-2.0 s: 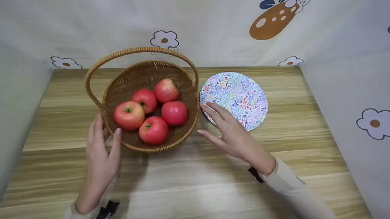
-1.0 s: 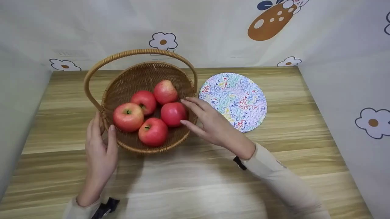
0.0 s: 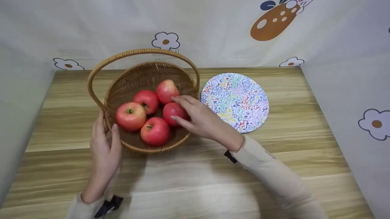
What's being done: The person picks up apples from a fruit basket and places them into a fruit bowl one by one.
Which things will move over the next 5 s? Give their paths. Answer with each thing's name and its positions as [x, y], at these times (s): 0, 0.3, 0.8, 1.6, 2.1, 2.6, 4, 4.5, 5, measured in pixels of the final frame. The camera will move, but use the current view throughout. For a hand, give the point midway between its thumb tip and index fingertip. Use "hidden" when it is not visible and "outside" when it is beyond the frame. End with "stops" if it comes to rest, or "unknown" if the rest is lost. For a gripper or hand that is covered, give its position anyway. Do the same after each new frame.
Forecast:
red apple: [175, 114] [175, 114] [175, 114] [175, 114] [174, 114] [173, 114] [173, 109] [171, 108] [171, 106]
right hand: [170, 109] [168, 110] [167, 110] [164, 112] [166, 111] [167, 107] [164, 109] stops

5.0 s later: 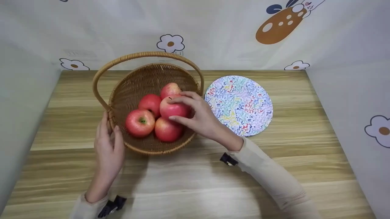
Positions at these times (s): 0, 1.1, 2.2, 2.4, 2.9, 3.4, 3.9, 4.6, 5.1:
red apple: [174, 109] [180, 109] [191, 107] [193, 106] [203, 106] [215, 104] [225, 100] [230, 95] [236, 90]
left hand: [108, 121] [108, 121] [104, 117] [103, 113] [106, 112] stops
right hand: [167, 111] [173, 114] [185, 114] [188, 113] [199, 114] [212, 112] [222, 107] [226, 100] [232, 95]

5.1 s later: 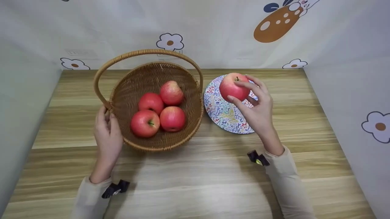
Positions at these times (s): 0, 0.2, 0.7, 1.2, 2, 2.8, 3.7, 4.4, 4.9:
red apple: [235, 88] [237, 86] [240, 86] [243, 83] [244, 86] [242, 90] [243, 89] [243, 86] [245, 83]
right hand: [230, 92] [233, 91] [235, 90] [239, 85] [240, 88] [237, 91] [239, 93] [241, 86] [242, 84]

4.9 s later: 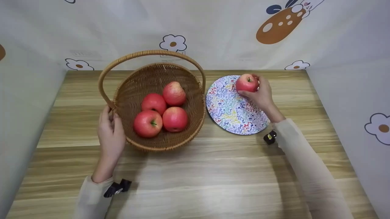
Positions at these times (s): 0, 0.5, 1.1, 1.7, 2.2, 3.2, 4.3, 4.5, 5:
right hand: [244, 85] [245, 83] [237, 81] [225, 88] [210, 97] [176, 104] [166, 111] [166, 112] [166, 115]

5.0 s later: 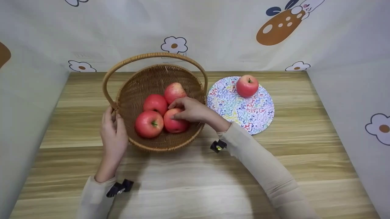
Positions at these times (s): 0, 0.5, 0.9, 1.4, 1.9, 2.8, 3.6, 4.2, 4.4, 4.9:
red apple: [176, 120] [174, 122] [172, 124] [172, 128] [173, 124] [170, 123] [170, 121] [170, 120] [171, 120] [174, 120]
right hand: [167, 116] [169, 116] [167, 119] [166, 128] [167, 126] [163, 125] [162, 123] stops

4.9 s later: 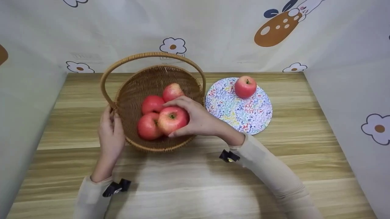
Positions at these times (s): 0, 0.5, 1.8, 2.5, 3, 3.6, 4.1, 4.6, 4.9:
red apple: [173, 121] [179, 121] [204, 122] [218, 116] [224, 108] [226, 98] [225, 92] [225, 87] [223, 86]
right hand: [164, 123] [169, 124] [196, 124] [211, 116] [217, 108] [219, 98] [219, 92] [219, 86] [218, 85]

